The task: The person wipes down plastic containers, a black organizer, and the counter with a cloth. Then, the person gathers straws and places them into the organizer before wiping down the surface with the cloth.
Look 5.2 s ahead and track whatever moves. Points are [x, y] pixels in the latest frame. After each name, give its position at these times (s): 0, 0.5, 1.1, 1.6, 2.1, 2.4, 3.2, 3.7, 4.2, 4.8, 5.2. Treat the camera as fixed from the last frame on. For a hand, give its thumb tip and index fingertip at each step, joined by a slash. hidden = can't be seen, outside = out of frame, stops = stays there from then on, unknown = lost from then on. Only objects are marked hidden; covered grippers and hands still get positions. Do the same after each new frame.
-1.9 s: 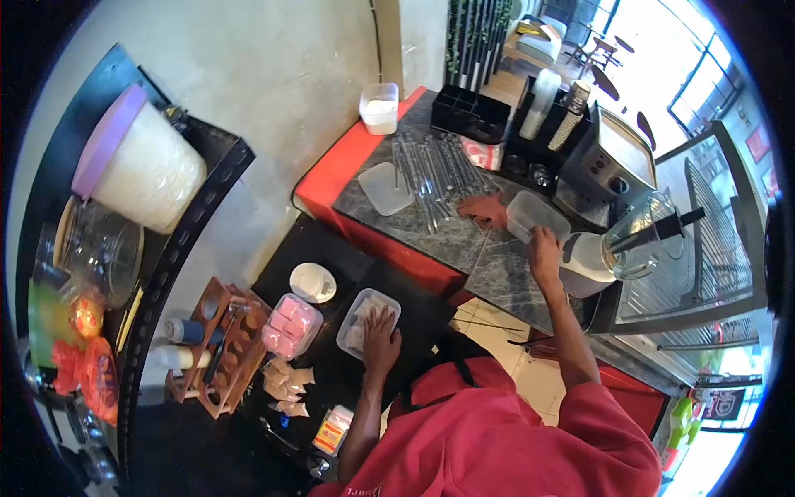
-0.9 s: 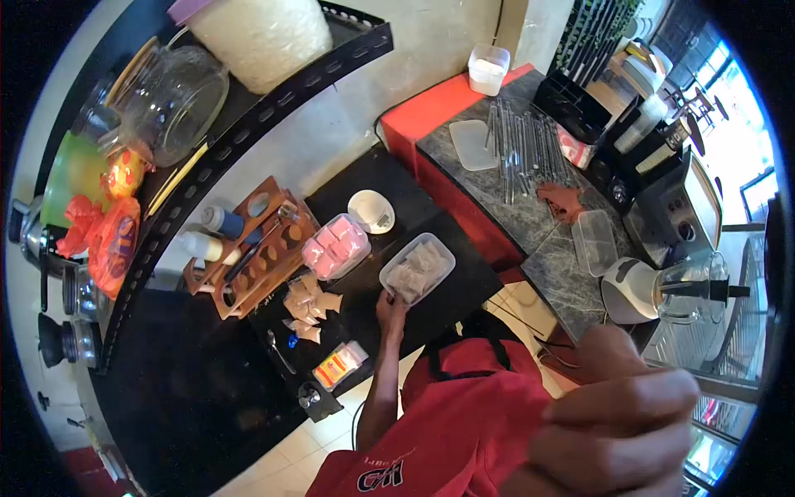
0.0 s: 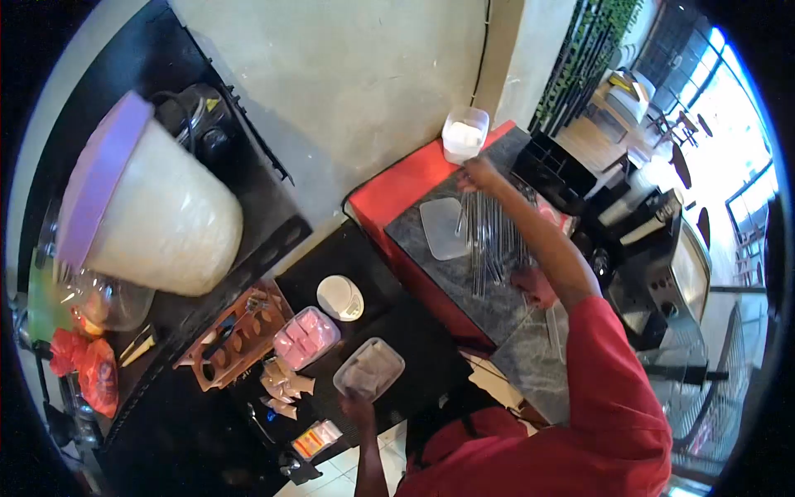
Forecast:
reddish-brown cloth: [533, 286] [533, 286] [533, 286] [533, 286] [533, 286] [533, 286] [545, 279] [534, 202] [456, 126] [375, 203] [447, 133]
plastic container of white powder: [465, 134] [460, 133] [410, 342] [400, 355] stops
clear container of beige sachets: [369, 370] [364, 367] [348, 379] stops
left hand: [349, 386]/[344, 385] [348, 384]/[344, 383] [333, 404]/[333, 403] [297, 447]/[282, 435] [324, 440]/[303, 433] [446, 461]/[442, 435] [461, 385]/[467, 380] [438, 267]/[435, 273] [425, 256]/[418, 264] [430, 257]/[427, 266] [424, 259]/[417, 267]
right hand: [459, 158]/[457, 161] [470, 145]/[468, 159] [439, 358]/[437, 365] [425, 359]/[423, 357] [436, 414]/[426, 409] [431, 448]/[416, 436] [548, 288]/[555, 274] [561, 191]/[551, 181] [455, 131]/[458, 116] [386, 199]/[375, 197] [442, 138]/[442, 129]

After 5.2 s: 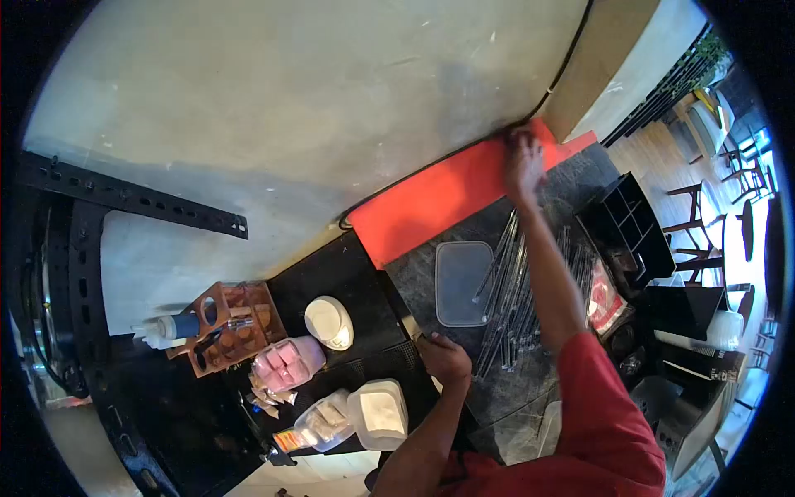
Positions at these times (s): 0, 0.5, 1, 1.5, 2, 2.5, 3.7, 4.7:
reddish-brown cloth: [518, 139] [372, 255] [423, 182] [543, 136] [428, 205] [374, 250] [501, 473] [478, 465]
translucent plastic lid: [465, 283] [465, 283] [465, 283] [465, 283] [465, 283] [465, 283] [476, 330] [451, 435]
left hand: [435, 334]/[425, 335] [441, 334]/[436, 339] [433, 333]/[426, 336] [432, 335]/[427, 338] [437, 333]/[432, 340] [435, 333]/[432, 338] [455, 348]/[432, 320] [449, 458]/[460, 438]
right hand: [509, 150]/[512, 136] [394, 239]/[383, 234] [424, 209]/[421, 189] [549, 151]/[545, 134] [446, 219]/[431, 204] [398, 265]/[382, 250] [537, 480]/[526, 459] outside/[468, 492]

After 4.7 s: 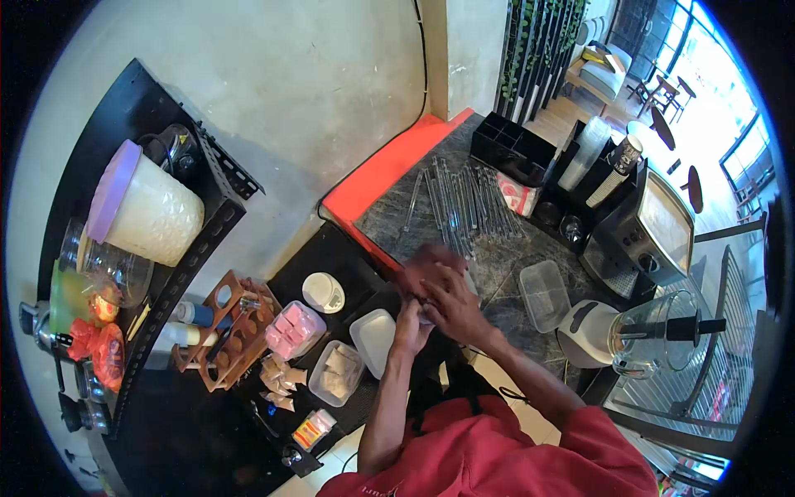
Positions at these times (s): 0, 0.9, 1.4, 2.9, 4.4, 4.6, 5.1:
reddish-brown cloth: [429, 267] [485, 263] [471, 278] [475, 289] [471, 326] [516, 306] [498, 271]
translucent plastic lid: [425, 311] [454, 291] [452, 306] [460, 301] [481, 301] [481, 304] [473, 289]
left hand: [420, 304]/[421, 286] [449, 301]/[427, 265] [449, 320]/[448, 274] [451, 322]/[449, 275] [454, 322]/[457, 288] [471, 315]/[471, 306] [468, 318]/[457, 274]
right hand: [429, 308]/[431, 286] [491, 278]/[486, 263] [464, 308]/[459, 286] [471, 309]/[468, 294] [484, 339]/[476, 325] [533, 323]/[525, 306] [507, 285]/[509, 261]

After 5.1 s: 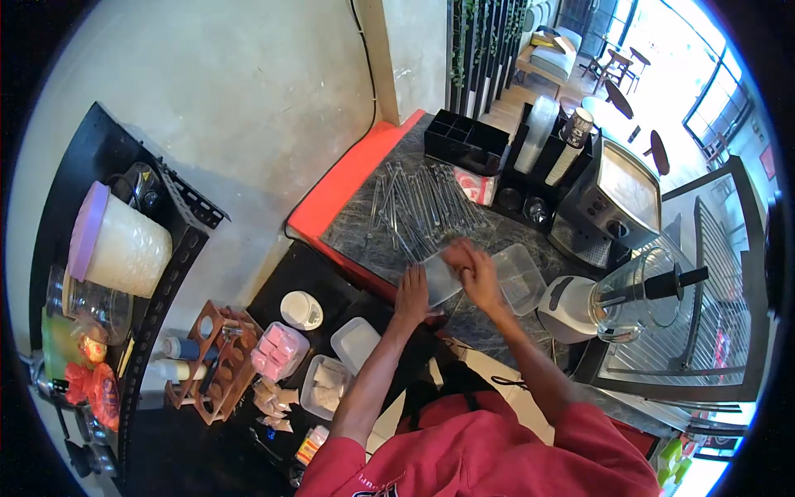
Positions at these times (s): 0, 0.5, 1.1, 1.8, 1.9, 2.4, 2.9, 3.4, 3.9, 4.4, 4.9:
reddish-brown cloth: [460, 256] [448, 279] [436, 280] [452, 286] [453, 282] [458, 279] [455, 270] [475, 275] [462, 262] [469, 277] [505, 317]
translucent plastic lid: [440, 278] [454, 276] [457, 275] [466, 285] [465, 284] [458, 289] [448, 287] [460, 275] [477, 276] [464, 281] [473, 289]
left hand: [439, 308]/[421, 267] [430, 310]/[424, 266] [427, 306]/[424, 268] [443, 317]/[437, 268] [447, 316]/[442, 267] [442, 303]/[453, 261] [447, 305]/[449, 254] [448, 302]/[445, 254] [448, 304]/[445, 259] [445, 309]/[443, 259] [451, 313]/[452, 267]
right hand: [470, 268]/[468, 245] [460, 307]/[448, 287] [437, 309]/[435, 279] [452, 294]/[448, 283] [451, 286]/[450, 281] [452, 307]/[462, 276] [448, 289]/[453, 259] [463, 295]/[462, 281] [445, 295]/[442, 281] [462, 294]/[456, 283] [496, 329]/[500, 307]

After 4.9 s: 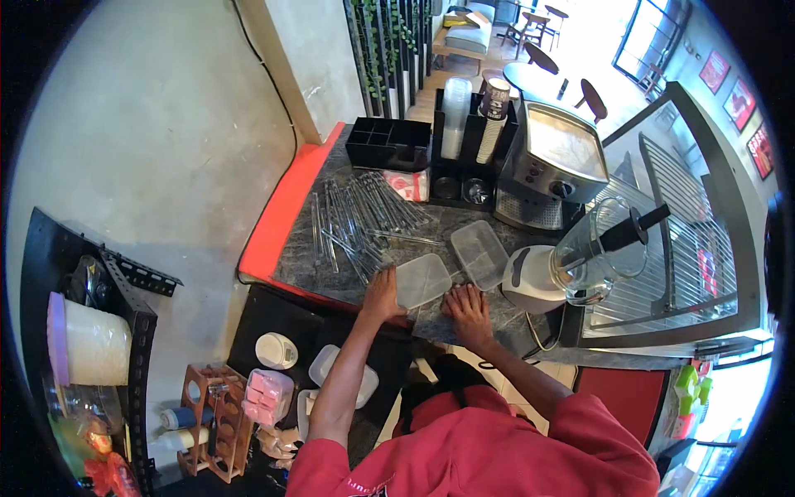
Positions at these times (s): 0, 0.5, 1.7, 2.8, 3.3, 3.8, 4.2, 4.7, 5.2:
reddish-brown cloth: [460, 302] [467, 300] [467, 300] [467, 300] [453, 290] [384, 296] [401, 235] [394, 286] [424, 262]
empty clear plastic container: [479, 253] [476, 244] [409, 275] [441, 237] [400, 264] [415, 267] [411, 275] [409, 314] [410, 299]
translucent plastic lid: [421, 281] [429, 283] [393, 280] [486, 228] [461, 252] stops
left hand: [407, 310]/[395, 264] [414, 309]/[400, 261] [420, 294]/[378, 279] [461, 278]/[454, 261] [385, 287]/[387, 276] [390, 300]/[394, 292] [399, 288]/[403, 279] [402, 283]/[401, 268] [385, 292]/[387, 279]
right hand: [456, 314]/[454, 292] [495, 249]/[504, 224] [425, 275]/[424, 279] [494, 239]/[505, 227] [446, 293]/[452, 271] [394, 310]/[382, 284] [408, 242]/[405, 228] [407, 287]/[402, 268] [428, 258]/[413, 261]

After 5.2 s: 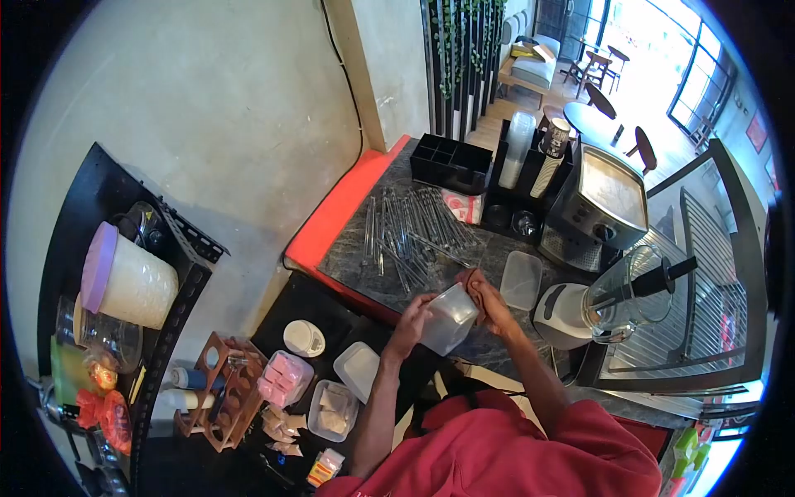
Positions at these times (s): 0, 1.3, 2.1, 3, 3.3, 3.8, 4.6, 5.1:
reddish-brown cloth: [473, 285] [449, 304] [450, 274] [457, 308] [493, 260] [529, 266] [452, 283] [474, 262]
empty clear plastic container: [448, 319] [449, 281] [455, 280] [460, 283] [481, 300] [482, 301] [458, 323] [454, 301]
left hand: [431, 306]/[435, 295] [461, 319]/[424, 279] [469, 324]/[436, 281] [470, 324]/[436, 280] [482, 336]/[457, 284] [472, 310]/[481, 290] [438, 282]/[447, 276] [431, 283]/[440, 279]
right hand: [475, 283]/[460, 283] [449, 317]/[447, 308] [441, 283]/[442, 271] [458, 313]/[450, 310] [508, 256]/[502, 247] [535, 251]/[534, 237] [464, 305]/[452, 280] [491, 284]/[482, 263]

